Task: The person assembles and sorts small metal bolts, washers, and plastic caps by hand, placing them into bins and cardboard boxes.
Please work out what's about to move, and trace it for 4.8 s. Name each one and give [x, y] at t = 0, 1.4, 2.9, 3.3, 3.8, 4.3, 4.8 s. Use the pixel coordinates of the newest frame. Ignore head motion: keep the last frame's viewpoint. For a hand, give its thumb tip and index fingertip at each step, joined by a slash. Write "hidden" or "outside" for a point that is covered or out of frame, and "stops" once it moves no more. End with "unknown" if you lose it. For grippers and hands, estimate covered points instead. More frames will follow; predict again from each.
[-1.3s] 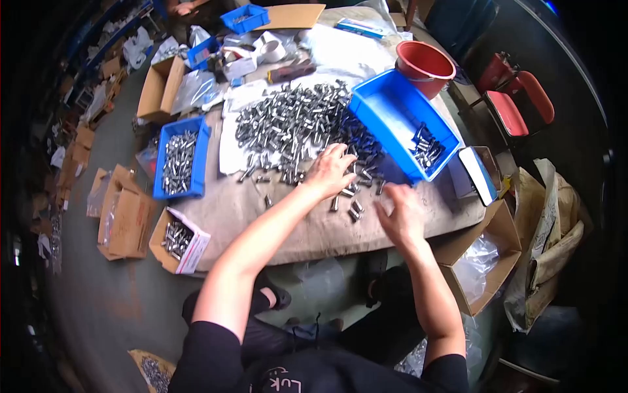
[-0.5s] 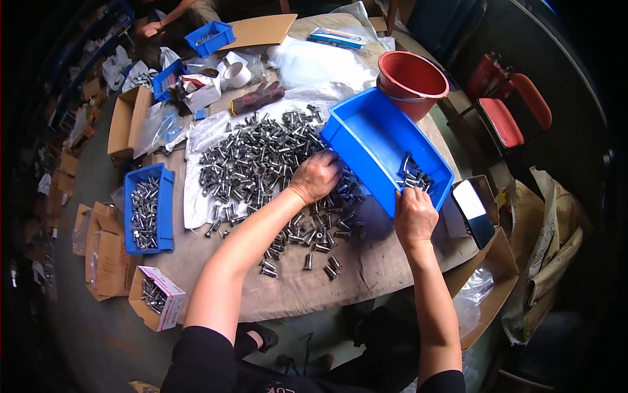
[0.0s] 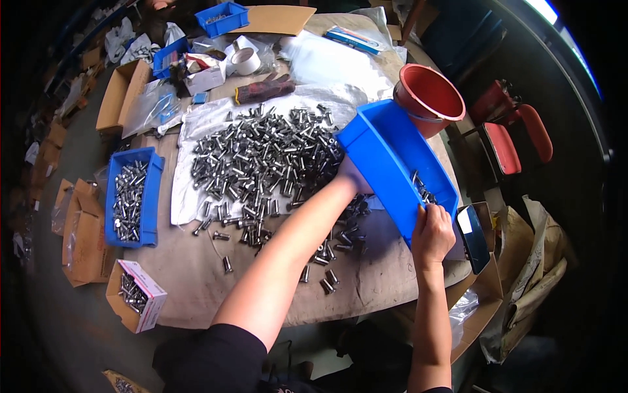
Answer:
red bucket with white handle: [429, 99] [428, 103] [406, 55] [222, 163] [196, 186] [217, 159] [445, 64]
pile of metal bolts: [270, 172] [330, 146] [322, 142] [330, 124] stops
left hand: [390, 171]/[390, 155] [342, 201]/[343, 190] [346, 201]/[350, 187] [348, 195]/[349, 184] [353, 197]/[357, 188] [333, 198]/[336, 182] [344, 198]/[346, 189]
right hand: [422, 206]/[428, 209] [433, 131]/[427, 135] [413, 113]/[406, 112] [296, 207]/[279, 186] [279, 224]/[269, 200] [289, 207]/[279, 188] [447, 111]/[440, 117]

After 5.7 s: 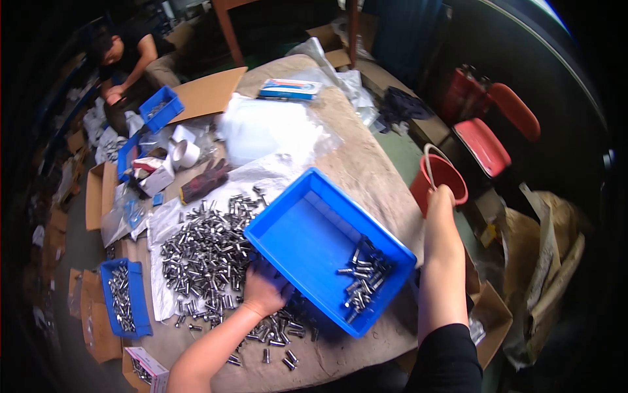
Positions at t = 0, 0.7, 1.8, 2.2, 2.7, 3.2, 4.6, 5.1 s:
large blue plastic bin: [329, 250] [329, 250] [370, 196] [364, 198] stops
red bucket with white handle: [438, 184] [423, 193] [440, 203] stops
pile of metal bolts: [213, 257] [213, 257] [228, 267] [224, 271] [224, 273] [227, 281] [222, 297] [243, 296]
left hand: [294, 283]/[294, 271] [294, 286]/[292, 271] [297, 280]/[299, 267] [274, 229]/[268, 208] [246, 282]/[248, 270] [215, 278]/[215, 264] [226, 337]/[220, 320] [178, 253]/[175, 243]
right hand: [444, 194]/[441, 194] [432, 177]/[430, 175] [403, 193]/[414, 185] [283, 254]/[283, 234] [251, 297]/[252, 277] [257, 262]/[247, 249] [246, 335]/[236, 320] [175, 252]/[175, 239]

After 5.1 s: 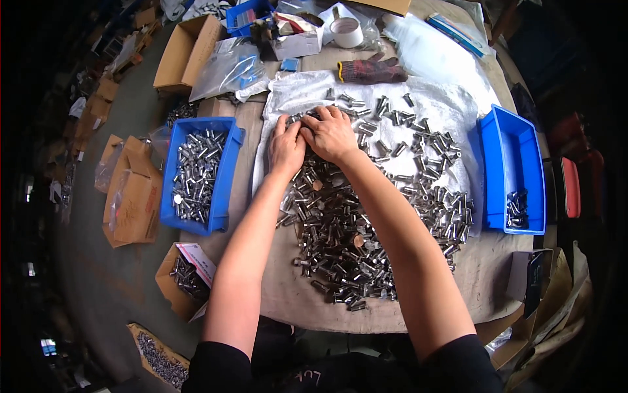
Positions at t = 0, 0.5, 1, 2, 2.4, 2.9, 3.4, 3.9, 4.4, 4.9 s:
pile of metal bolts: [363, 211] [375, 215] [371, 218] [375, 208] stops
handful of metal bolts: hidden hidden hidden hidden [366, 240] [327, 214] [319, 247] [303, 363] [306, 381] outside
pair of metal bolts: hidden hidden hidden hidden hidden hidden hidden hidden [325, 381] outside
left hand: [303, 135]/[302, 123] [327, 198]/[328, 180] [342, 265]/[351, 244] [383, 261]/[385, 242] [373, 255]/[380, 245] [326, 192]/[337, 194] [322, 224]/[331, 231] [299, 342]/[315, 349] [292, 360]/[318, 360] [283, 378]/[311, 374]
right hand: [308, 132]/[311, 117] [342, 201]/[338, 180] [401, 214]/[399, 190] [448, 283]/[457, 270] [449, 283]/[455, 270] [436, 295]/[442, 281] [413, 305]/[418, 294] [322, 365]/[320, 353] [323, 384]/[326, 379] outside

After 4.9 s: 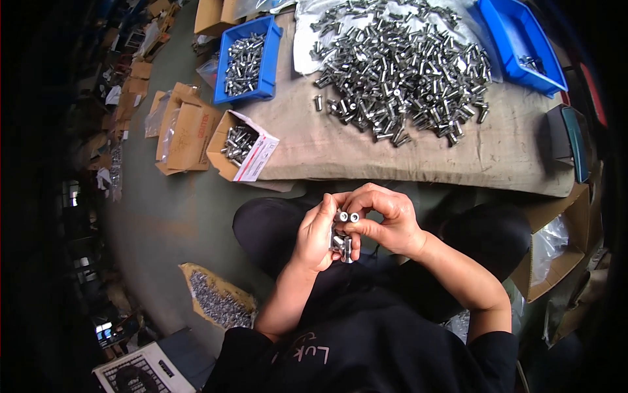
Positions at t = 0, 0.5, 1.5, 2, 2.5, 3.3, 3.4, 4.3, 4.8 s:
handful of metal bolts: [341, 243] [330, 266] [328, 246] [350, 248] [259, 201] [318, 228] [325, 232] [316, 235] [340, 255]
pair of metal bolts: [348, 217] [337, 238] [351, 246] [328, 162] hidden hidden hidden hidden hidden
left hand: [324, 194]/[358, 201] [312, 215]/[346, 214] [309, 206]/[333, 197] [345, 235]/[358, 229] [241, 187]/[259, 188] [305, 205]/[330, 198] [312, 213]/[332, 203] [301, 221]/[310, 214] [287, 224]/[309, 226]
right hand: [348, 228]/[352, 216] [332, 247]/[332, 235] [335, 255]/[334, 240] [326, 155]/[327, 160] [258, 85]/[261, 82] [343, 197]/[345, 201] [330, 221]/[331, 215] [334, 230]/[324, 225] [336, 241]/[324, 245]

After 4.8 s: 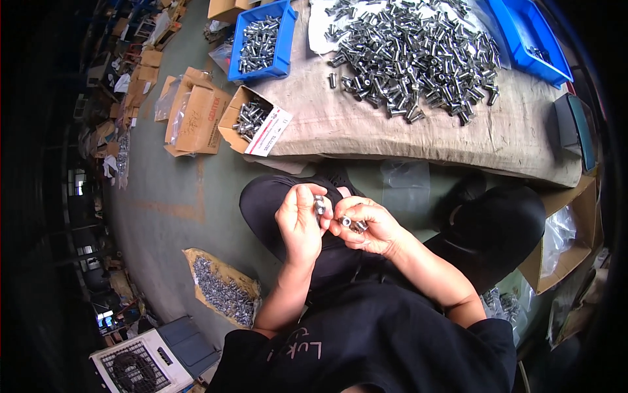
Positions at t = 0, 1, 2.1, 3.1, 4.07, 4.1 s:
handful of metal bolts: [353, 225] [352, 222] [341, 208] [361, 186] [338, 209] [338, 209]
left hand: [301, 187]/[323, 192] [310, 188]/[325, 201] [310, 187]/[318, 170] [316, 193]/[329, 172] [347, 198]/[356, 195] [347, 198]/[356, 194]
right hand: [350, 210]/[337, 214] [342, 209]/[333, 203] [328, 211]/[327, 193] [365, 172]/[353, 175] [376, 198]/[369, 183] [372, 202]/[367, 185]

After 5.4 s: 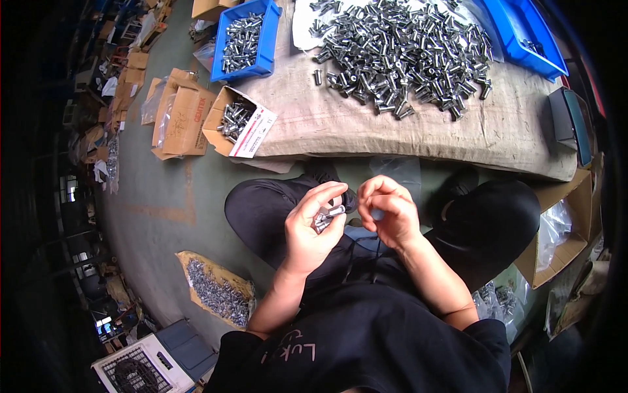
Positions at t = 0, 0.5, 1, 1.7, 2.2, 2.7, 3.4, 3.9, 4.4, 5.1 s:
handful of metal bolts: [327, 217] [318, 238] [318, 219] [327, 220] [331, 237] [322, 221] [328, 232] [332, 232] [327, 233] [321, 213]
flanged metal bolt: [335, 211] [348, 201] [350, 205] [354, 206] [349, 204] [350, 208] [379, 207] hidden hidden hidden
flanged metal bolt: hidden hidden hidden hidden hidden hidden hidden [340, 213] [347, 200] [345, 203]
left hand: [341, 215]/[341, 188] [321, 203]/[333, 199] [340, 214]/[336, 190] [349, 213]/[346, 194] [339, 209]/[340, 202] [343, 210]/[341, 206] [324, 195]/[344, 189] [325, 191]/[349, 192] [333, 206]/[340, 194] [339, 211]/[338, 189]
right hand: [378, 190]/[369, 185] [356, 208]/[352, 192] [354, 212]/[350, 193] [353, 210]/[351, 196] [351, 214]/[348, 204] [355, 211]/[351, 208] [380, 186]/[375, 190] [343, 219]/[338, 202] [356, 206]/[350, 189] [354, 210]/[349, 192]

